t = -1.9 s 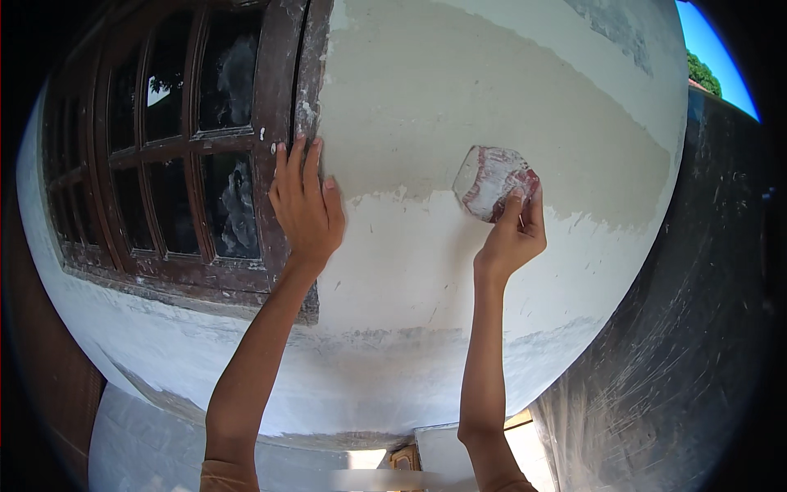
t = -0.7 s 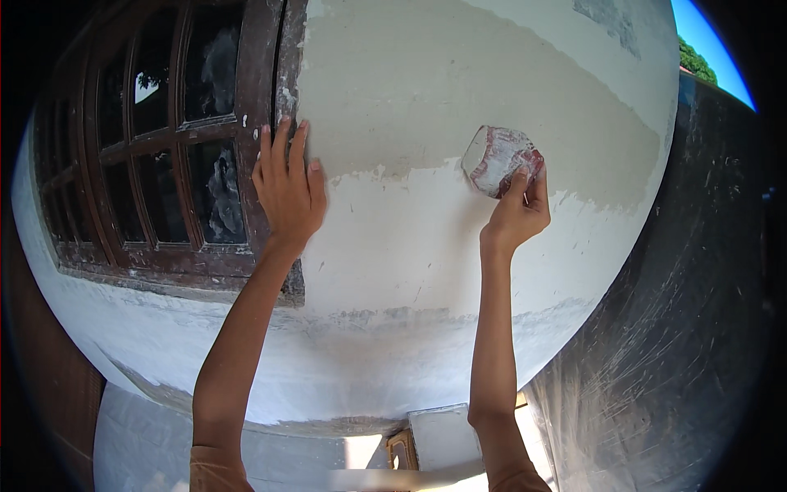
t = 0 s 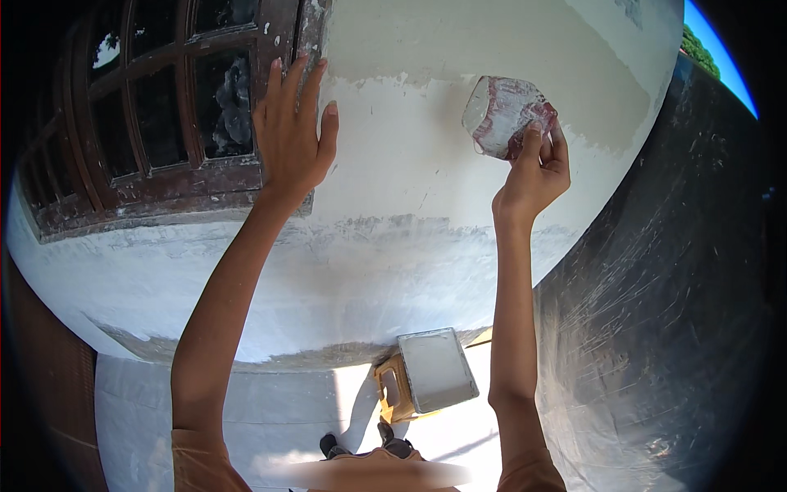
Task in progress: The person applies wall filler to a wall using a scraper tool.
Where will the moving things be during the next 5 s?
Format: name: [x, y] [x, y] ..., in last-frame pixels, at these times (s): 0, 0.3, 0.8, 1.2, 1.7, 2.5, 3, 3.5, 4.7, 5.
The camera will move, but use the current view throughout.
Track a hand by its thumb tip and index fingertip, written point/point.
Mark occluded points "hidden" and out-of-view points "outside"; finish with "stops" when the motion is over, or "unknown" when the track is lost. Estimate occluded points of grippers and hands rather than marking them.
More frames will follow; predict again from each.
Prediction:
red filler-stained scraper: [507, 117] [535, 171] [531, 274] [493, 344] [449, 386] [427, 399] [427, 406] [428, 407] [471, 318] [510, 262]
right hand: [533, 125]/[544, 117] [562, 180]/[568, 167] [548, 275]/[550, 264] [503, 342]/[506, 335] [456, 383]/[457, 376] [433, 398]/[427, 393] [434, 403]/[428, 399] [435, 403]/[428, 400] [490, 314]/[482, 307] [531, 265]/[520, 256]

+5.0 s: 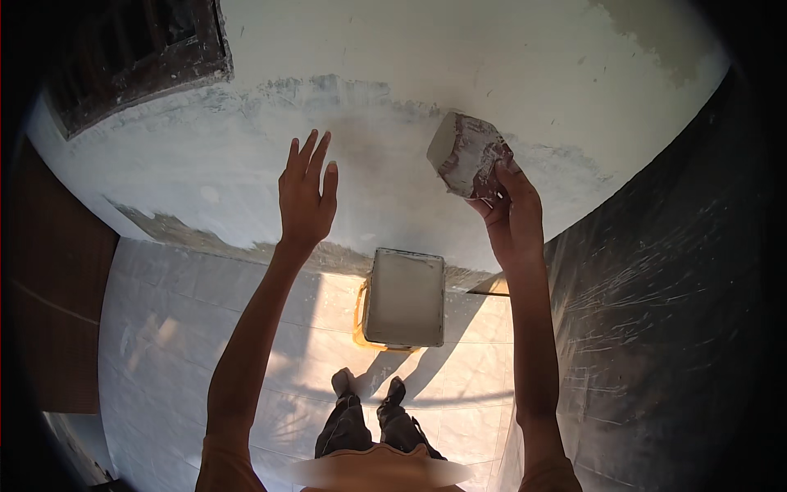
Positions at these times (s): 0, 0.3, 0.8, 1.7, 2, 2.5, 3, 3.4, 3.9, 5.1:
red filler-stained scraper: [469, 156] [541, 33] hidden outside outside outside outside outside outside outside
left hand: [332, 167]/[326, 136] [282, 20]/outside unknown
right hand: [500, 167]/[490, 153] [589, 65]/[568, 43] unknown

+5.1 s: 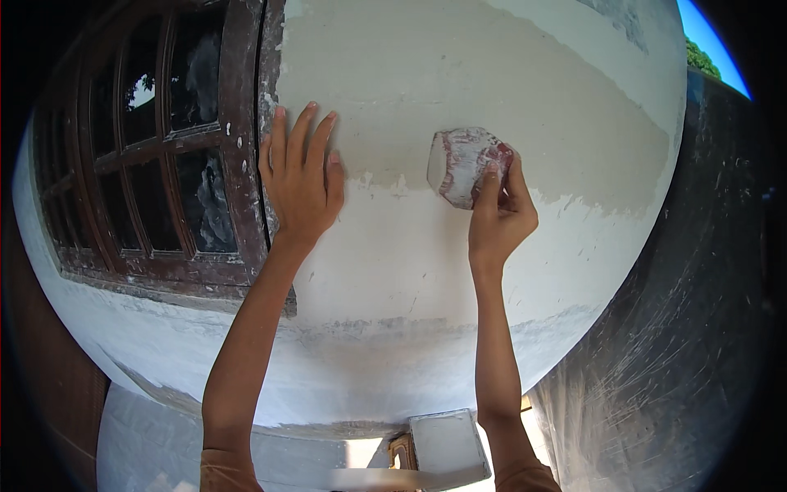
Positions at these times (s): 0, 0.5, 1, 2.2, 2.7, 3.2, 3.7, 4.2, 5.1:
red filler-stained scraper: [469, 166] [522, 166] [531, 184] [455, 165] [488, 166] [530, 163] [537, 171] [542, 188] [508, 172]
right hand: [491, 170]/[507, 152] [535, 167]/[548, 150] [547, 189]/[561, 175] [483, 169]/[498, 150] [508, 168]/[520, 154] [546, 164]/[555, 151] [554, 173]/[563, 160] [555, 190]/[565, 182] [527, 177]/[540, 163]

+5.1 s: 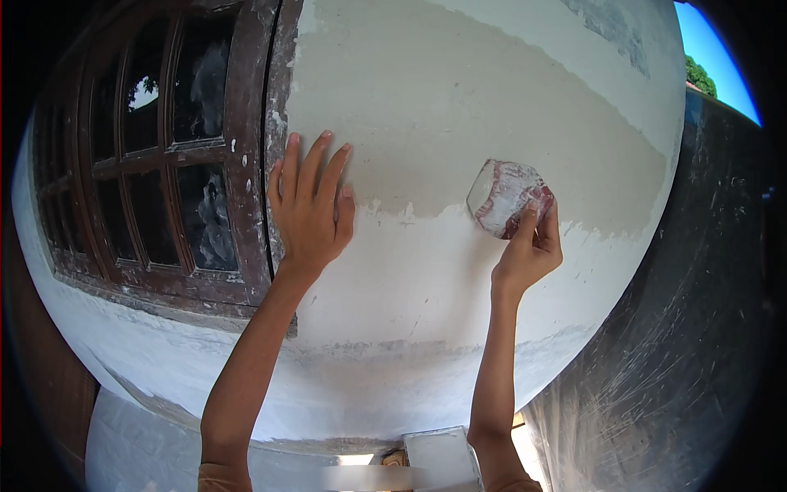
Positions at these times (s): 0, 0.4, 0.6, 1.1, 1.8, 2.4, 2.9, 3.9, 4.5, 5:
red filler-stained scraper: [508, 198] [441, 185] [522, 201] [516, 203] [420, 178] [486, 145] [526, 159] [508, 173] [446, 183] [424, 177]
right hand: [528, 203]/[540, 189] [465, 189]/[482, 168] [538, 211]/[548, 195] [533, 212]/[545, 199] [449, 180]/[464, 158] [507, 142]/[515, 124] [543, 158]/[554, 142] [528, 176]/[538, 159] [482, 185]/[496, 165] [459, 176]/[471, 155]

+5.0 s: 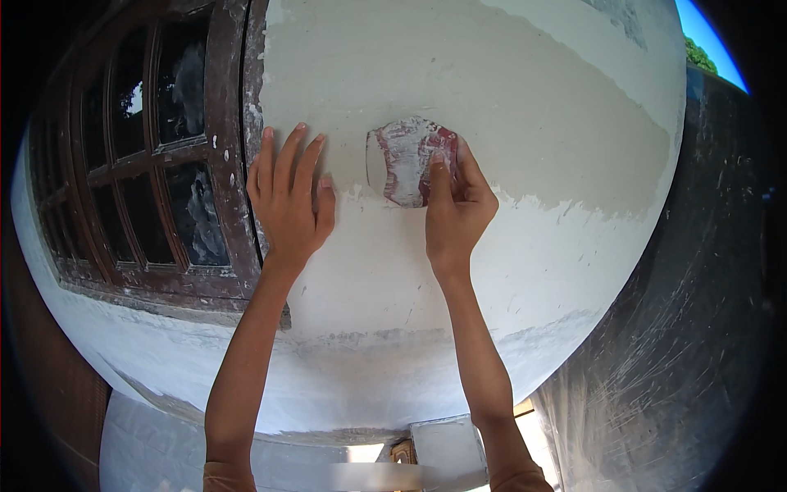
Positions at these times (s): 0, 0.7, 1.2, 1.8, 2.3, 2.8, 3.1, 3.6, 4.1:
red filler-stained scraper: [411, 161] [514, 180] [572, 236] [547, 377] [503, 442] [468, 471] [461, 476] [459, 483] [456, 487]
left hand: [317, 177]/[317, 138] [325, 178]/[326, 134] [328, 242]/[320, 186] [377, 390]/[373, 365] [403, 465]/[390, 455] [408, 487]/[398, 484] [416, 488]/[414, 486] stops
right hand: [446, 158]/[460, 136] [545, 183]/[550, 166] [601, 244]/[606, 222] [566, 375]/[572, 358] [511, 439]/[516, 429] [476, 469]/[475, 462] [465, 475]/[462, 470] [466, 480]/[461, 477] [462, 483]/[457, 480]

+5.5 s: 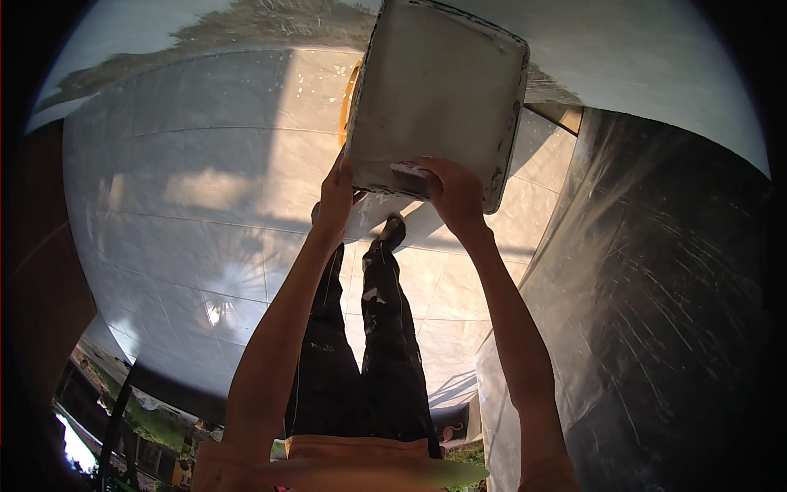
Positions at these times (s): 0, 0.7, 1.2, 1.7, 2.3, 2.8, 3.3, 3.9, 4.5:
red filler-stained scraper: [412, 176] [411, 184] [425, 177] [482, 178] hidden hidden hidden hidden hidden
left hand: [346, 156]/[352, 150] [346, 157]/[353, 150] [348, 156]/[351, 151] [322, 136]/[325, 114] unknown
right hand: [428, 173]/[420, 160] [426, 181]/[420, 166] [434, 168]/[429, 147] [516, 192]/[510, 165] unknown

